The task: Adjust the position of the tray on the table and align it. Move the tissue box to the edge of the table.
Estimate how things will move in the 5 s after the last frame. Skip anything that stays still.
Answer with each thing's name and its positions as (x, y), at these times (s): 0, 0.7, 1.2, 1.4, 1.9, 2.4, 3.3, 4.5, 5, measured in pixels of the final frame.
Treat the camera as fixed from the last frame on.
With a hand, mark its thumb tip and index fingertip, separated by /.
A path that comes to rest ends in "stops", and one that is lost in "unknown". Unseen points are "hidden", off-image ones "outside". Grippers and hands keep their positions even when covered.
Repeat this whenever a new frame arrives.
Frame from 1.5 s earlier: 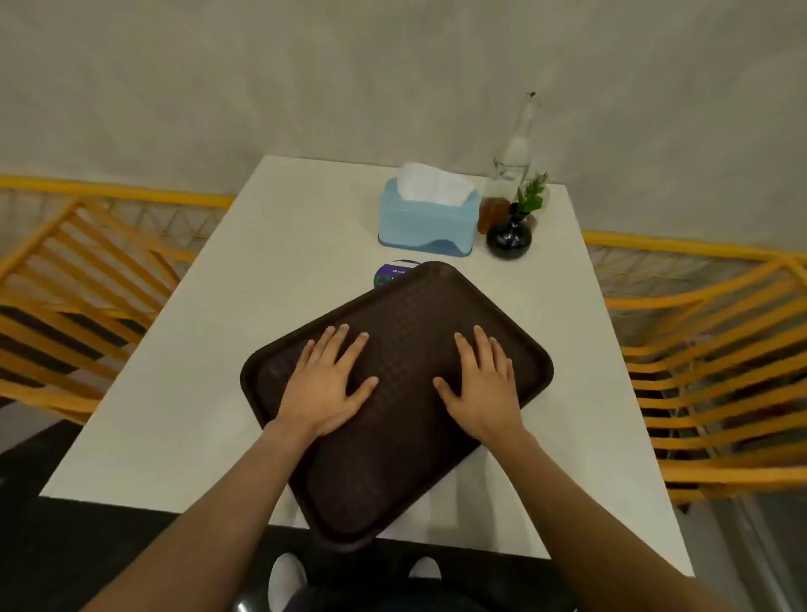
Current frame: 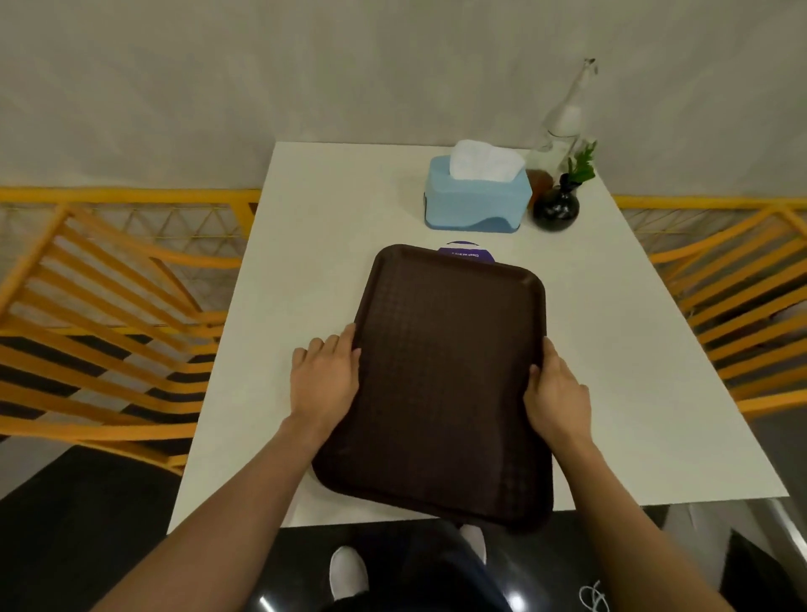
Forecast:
dark brown plastic tray: (446, 376) (357, 350) (333, 347) (334, 351) (350, 356) (345, 332) (340, 338) (333, 291) (333, 291)
left hand: (354, 353)/(347, 331) (258, 339)/(247, 322) (237, 353)/(231, 327) (231, 366)/(225, 330) (248, 371)/(242, 334) (248, 345)/(242, 311) (254, 343)/(240, 311) (477, 211)/(433, 164) (475, 207)/(443, 179)
right hand: (539, 368)/(549, 339) (435, 317)/(446, 292) (403, 338)/(421, 310) (406, 349)/(427, 320) (434, 363)/(445, 333) (421, 338)/(436, 310) (418, 338)/(440, 310) (508, 198)/(535, 171) (499, 216)/(528, 183)

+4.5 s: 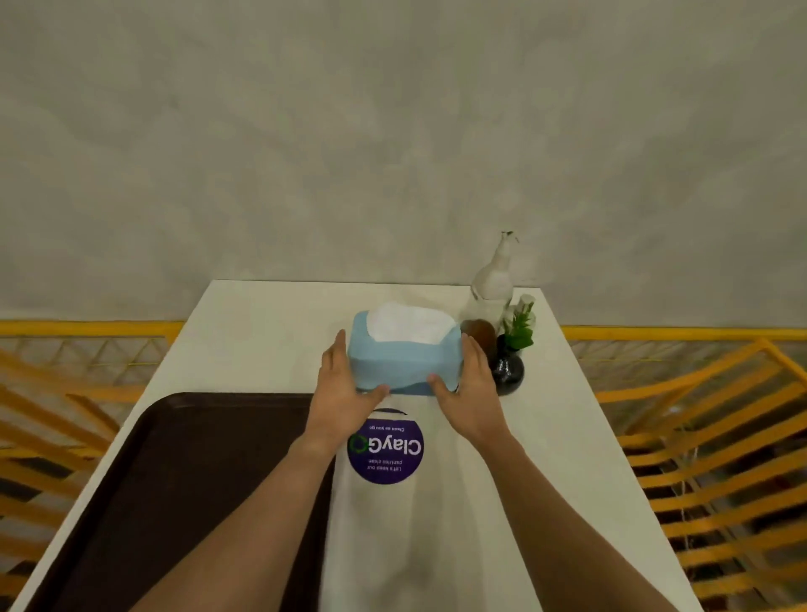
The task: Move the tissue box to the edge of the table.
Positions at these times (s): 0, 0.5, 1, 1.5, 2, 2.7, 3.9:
light blue tissue box: (405, 351) (407, 349) (380, 342) (267, 323) (221, 298) (241, 286) (249, 280)
left hand: (392, 387)/(344, 331) (397, 376)/(364, 341) (361, 369)/(334, 335) (233, 345)/(209, 311) (184, 315)/(169, 290) (212, 311)/(190, 284) (217, 306)/(197, 288)
right hand: (431, 371)/(465, 336) (427, 384)/(461, 344) (400, 377)/(428, 343) (280, 356)/(315, 325) (232, 324)/(271, 291) (251, 308)/(283, 285) (261, 303)/(286, 285)

